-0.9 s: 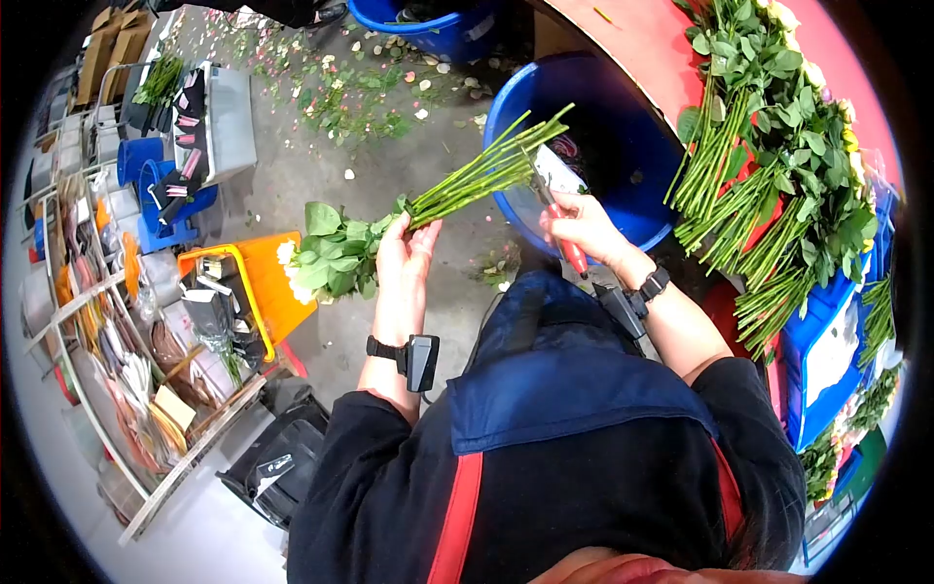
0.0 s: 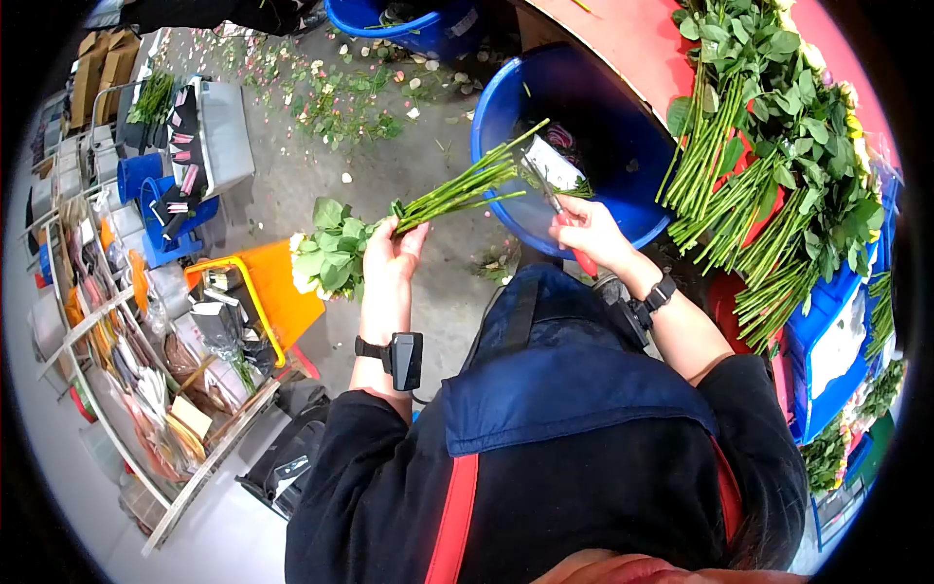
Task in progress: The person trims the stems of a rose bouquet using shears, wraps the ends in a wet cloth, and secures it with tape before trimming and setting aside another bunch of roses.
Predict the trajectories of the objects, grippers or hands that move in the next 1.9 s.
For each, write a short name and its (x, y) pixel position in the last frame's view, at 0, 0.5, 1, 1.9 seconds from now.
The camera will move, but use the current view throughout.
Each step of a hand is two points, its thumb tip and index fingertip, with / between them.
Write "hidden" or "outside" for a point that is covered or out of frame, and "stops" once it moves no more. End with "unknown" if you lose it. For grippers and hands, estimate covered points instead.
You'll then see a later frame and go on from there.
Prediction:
bouquet of pale roses: (397, 222) (393, 214) (379, 173) (682, 405)
red-handled pruning shears: (563, 219) (563, 184) (616, 23) (823, 279)
left hand: (394, 217)/(405, 214) (389, 210)/(398, 206) (411, 174)/(419, 158) (685, 437)/(701, 416)
right hand: (552, 234)/(550, 201) (551, 188)/(553, 176) (584, 48)/(616, 21) (703, 419)/(712, 413)

